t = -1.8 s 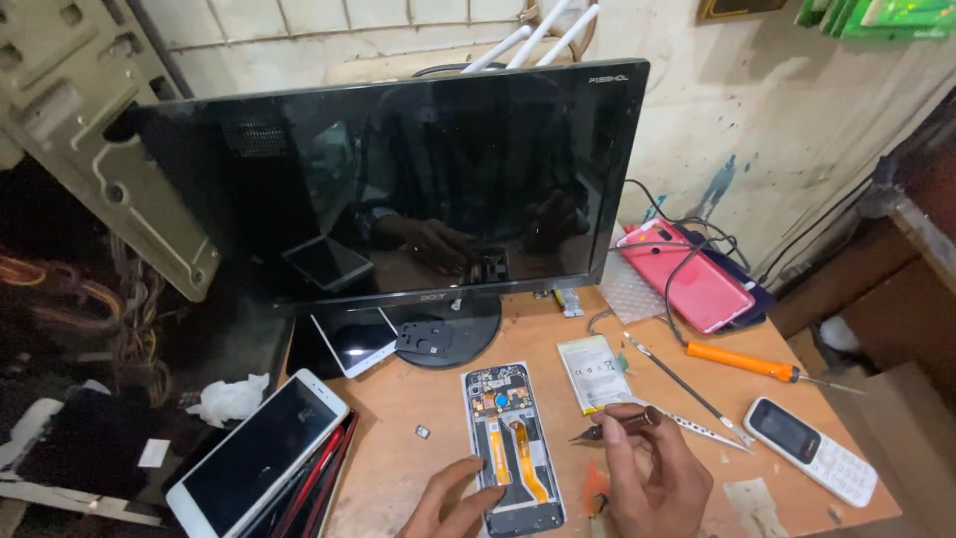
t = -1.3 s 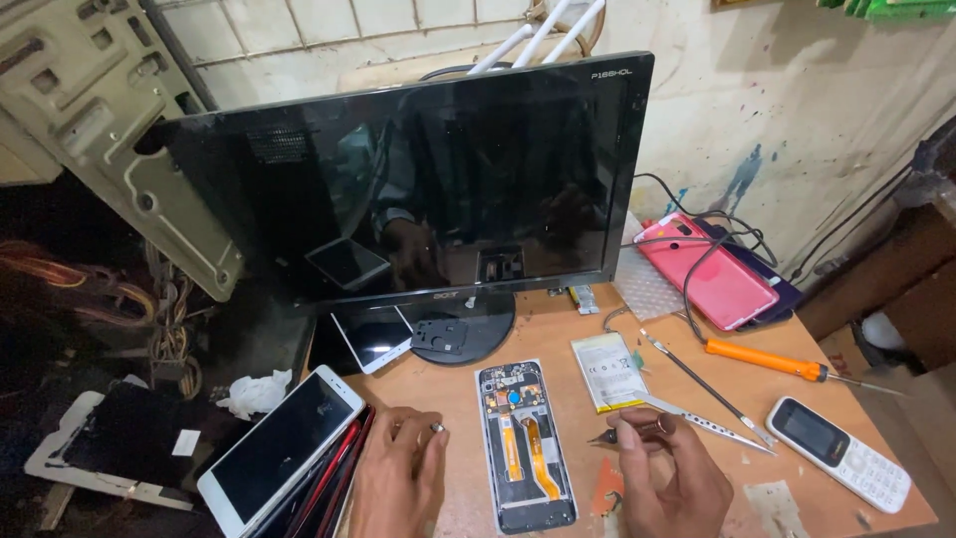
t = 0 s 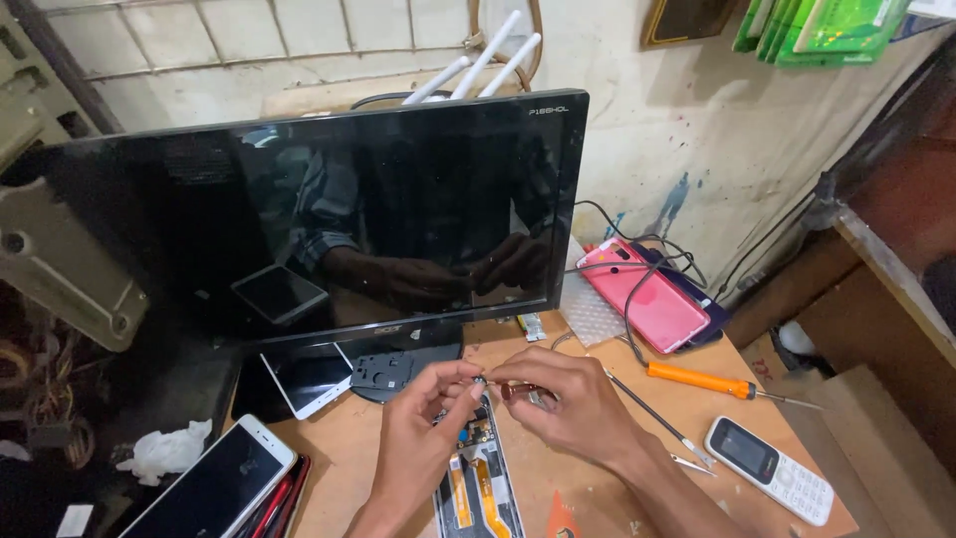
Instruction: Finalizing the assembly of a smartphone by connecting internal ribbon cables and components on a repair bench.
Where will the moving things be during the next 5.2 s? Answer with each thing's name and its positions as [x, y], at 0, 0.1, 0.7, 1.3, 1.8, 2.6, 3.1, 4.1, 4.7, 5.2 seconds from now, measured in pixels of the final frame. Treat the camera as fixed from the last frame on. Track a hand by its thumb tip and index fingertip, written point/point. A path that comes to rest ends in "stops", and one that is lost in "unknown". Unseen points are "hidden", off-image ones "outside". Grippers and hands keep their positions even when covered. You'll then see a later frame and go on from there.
small brown precision screwdriver: [515, 390] [517, 395] [519, 396] [510, 396] [509, 398] [509, 403] [511, 416] [494, 437] [496, 441] [536, 378]
tiny rectangular metal phone component: [480, 381] [479, 383] [480, 384] [406, 458] [394, 455] hidden hidden hidden hidden hidden
left hand: [478, 388]/[482, 371] [479, 388]/[481, 372] [481, 390]/[480, 373] [414, 461]/[411, 449] [399, 456]/[398, 442] [428, 477]/[428, 457] [471, 423]/[464, 406] [467, 432]/[464, 427] [460, 434]/[464, 428] [478, 438]/[475, 428]
right hand: [509, 393]/[487, 380] [506, 394]/[486, 379] [507, 393]/[487, 380] [509, 398]/[500, 386] [504, 400]/[496, 386] [496, 405]/[498, 394] [497, 417]/[491, 412] [479, 428]/[477, 426] [476, 427]/[469, 420] [527, 364]/[502, 391]

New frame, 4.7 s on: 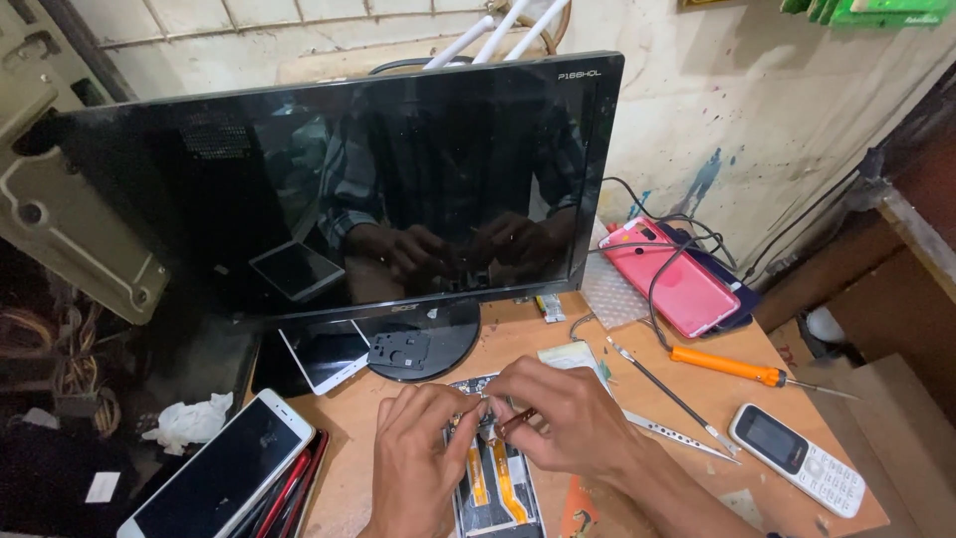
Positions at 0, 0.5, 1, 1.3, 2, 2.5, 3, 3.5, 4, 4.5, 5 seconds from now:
small brown precision screwdriver: [515, 421] [558, 359] [551, 364] [547, 371] [549, 382] [549, 382] [553, 379] [526, 490] [500, 503] [494, 507] [478, 524]
left hand: [479, 413]/[482, 407] [497, 418]/[494, 408] [496, 419]/[491, 409] [493, 416]/[490, 409] [490, 410]/[479, 406] [490, 411]/[481, 405] [499, 425]/[475, 386] outside/[456, 527] outside/[468, 526] outside/[468, 533] outside/[466, 534]
right hand: [496, 407]/[488, 399] [549, 344]/[523, 371] [538, 354]/[522, 378] [534, 362]/[518, 377] [521, 388]/[514, 384] [520, 388]/[512, 385] [524, 382]/[521, 386] [492, 502]/[500, 505] [461, 531]/[470, 523] outside/[466, 529] outside

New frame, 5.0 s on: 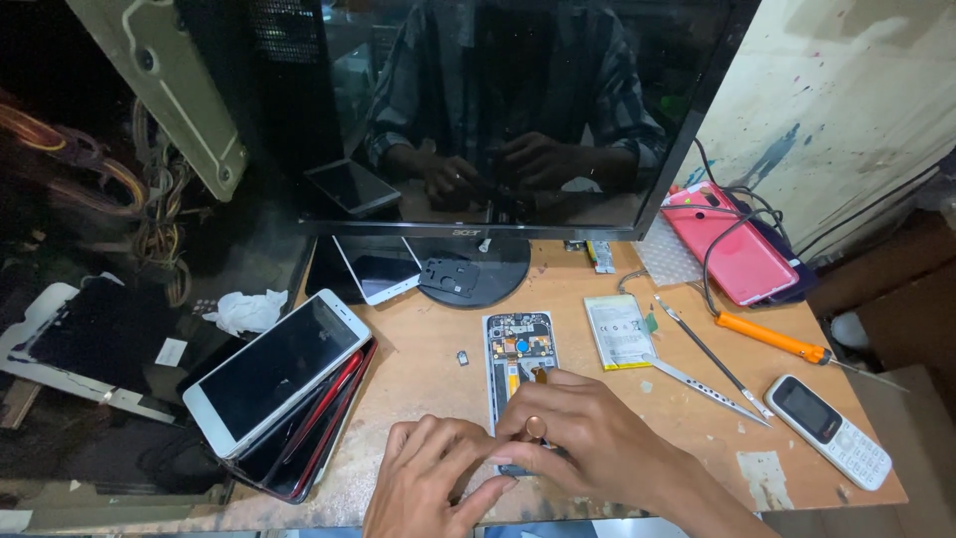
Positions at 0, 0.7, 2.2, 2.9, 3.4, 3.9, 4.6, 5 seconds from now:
small brown precision screwdriver: [530, 430] [518, 434] [513, 436] [511, 428] [515, 429] [512, 429] stops
left hand: [510, 477]/[502, 448] [502, 458]/[504, 442] [516, 469]/[517, 431] [507, 455]/[516, 440] [506, 454]/[512, 444] [505, 456]/[511, 448] [505, 459]/[521, 421] [505, 457]/[519, 446]

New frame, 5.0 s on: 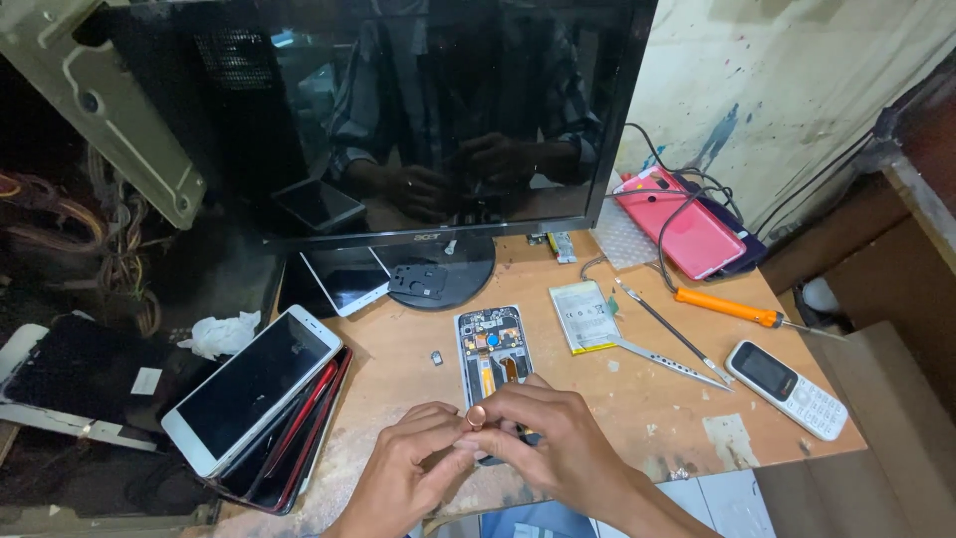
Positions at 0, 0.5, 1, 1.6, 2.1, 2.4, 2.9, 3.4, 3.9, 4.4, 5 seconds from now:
small brown precision screwdriver: [476, 418] [477, 416] [597, 394] [594, 375] [543, 284] [520, 296] [519, 335] [524, 348] [523, 354] [517, 365] [515, 368]
left hand: [478, 444]/[493, 433] [480, 447]/[493, 429] [524, 466]/[516, 433] [519, 471]/[511, 430] [485, 364]/[489, 350] [479, 360]/[482, 355] [480, 365]/[482, 344] [484, 367]/[483, 335] [489, 373]/[487, 341] [479, 367]/[479, 343] [483, 377]/[485, 348]
right hand: [464, 440]/[470, 429] [468, 437]/[470, 422] [578, 397]/[579, 390] [581, 368]/[580, 362] [545, 292]/[525, 290] [519, 300]/[502, 291] [529, 324]/[492, 326] [533, 346]/[484, 335] [524, 347]/[489, 341] [515, 364]/[485, 346] [517, 370]/[481, 349]

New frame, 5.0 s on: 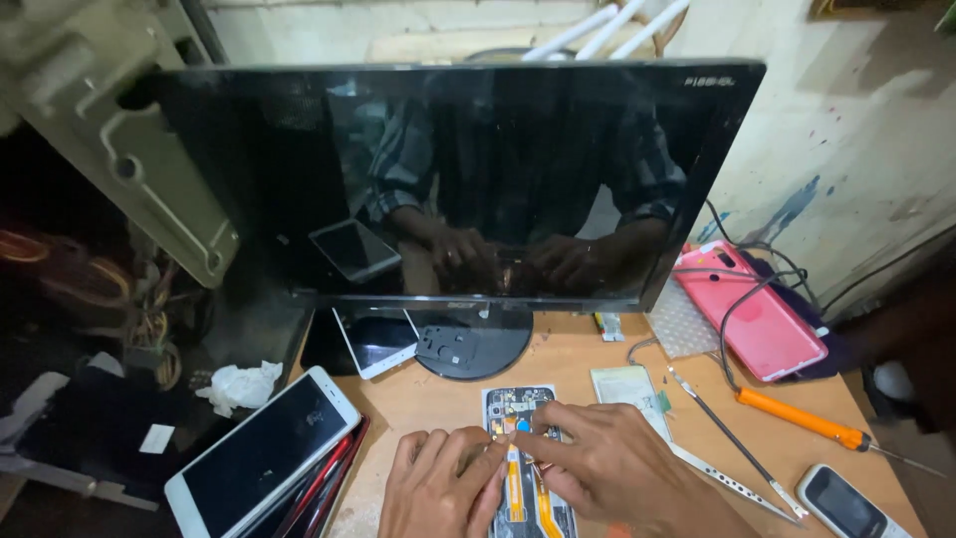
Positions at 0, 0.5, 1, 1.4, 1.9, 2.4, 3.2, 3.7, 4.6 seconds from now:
small brown precision screwdriver: [544, 466] [544, 466] [543, 465] [541, 470] [545, 469] [559, 462] [607, 410] [570, 462] [559, 457]
left hand: [507, 473]/[511, 436] [506, 471]/[507, 446] [503, 475]/[509, 440] [503, 470]/[501, 440] [503, 469]/[501, 441] [505, 469]/[502, 442] [515, 453]/[514, 421] [491, 473]/[505, 430] [497, 478]/[504, 435]
right hand: [546, 468]/[507, 439] [547, 462]/[516, 446] [551, 460]/[514, 445] [544, 465]/[519, 445] [545, 460]/[512, 445] [566, 456]/[519, 439] [611, 408]/[571, 390] [574, 456]/[524, 443] [565, 456]/[513, 438]

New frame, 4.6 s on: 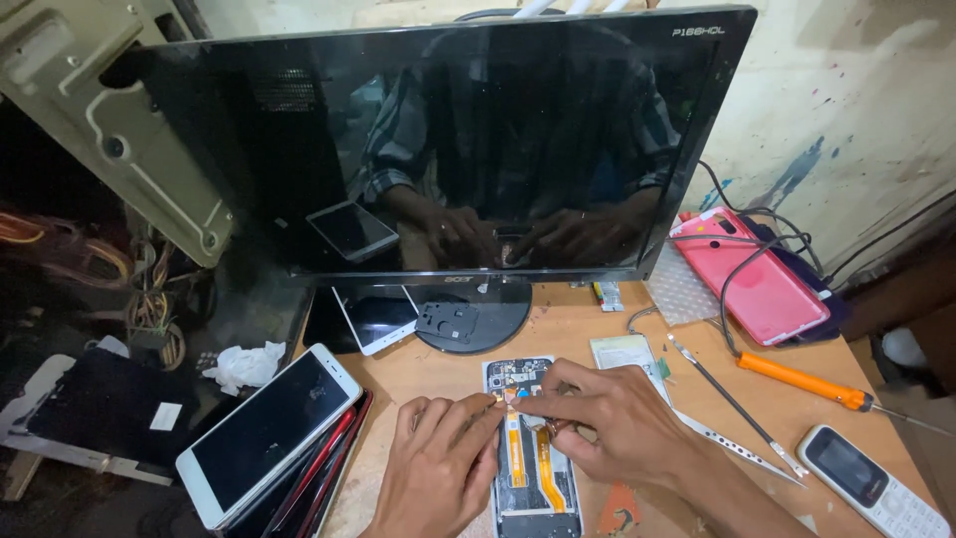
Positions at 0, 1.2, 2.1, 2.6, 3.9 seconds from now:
small brown precision screwdriver: [559, 424] [589, 383] [589, 392] [590, 394] [583, 415]
left hand: [499, 446]/[505, 405] [529, 404]/[532, 357] [525, 410]/[533, 374] [525, 410]/[533, 376] [521, 410]/[528, 404]
right hand: [565, 424]/[513, 407] [569, 387]/[558, 363] [591, 391]/[554, 381] [589, 390]/[553, 380] [553, 413]/[546, 413]

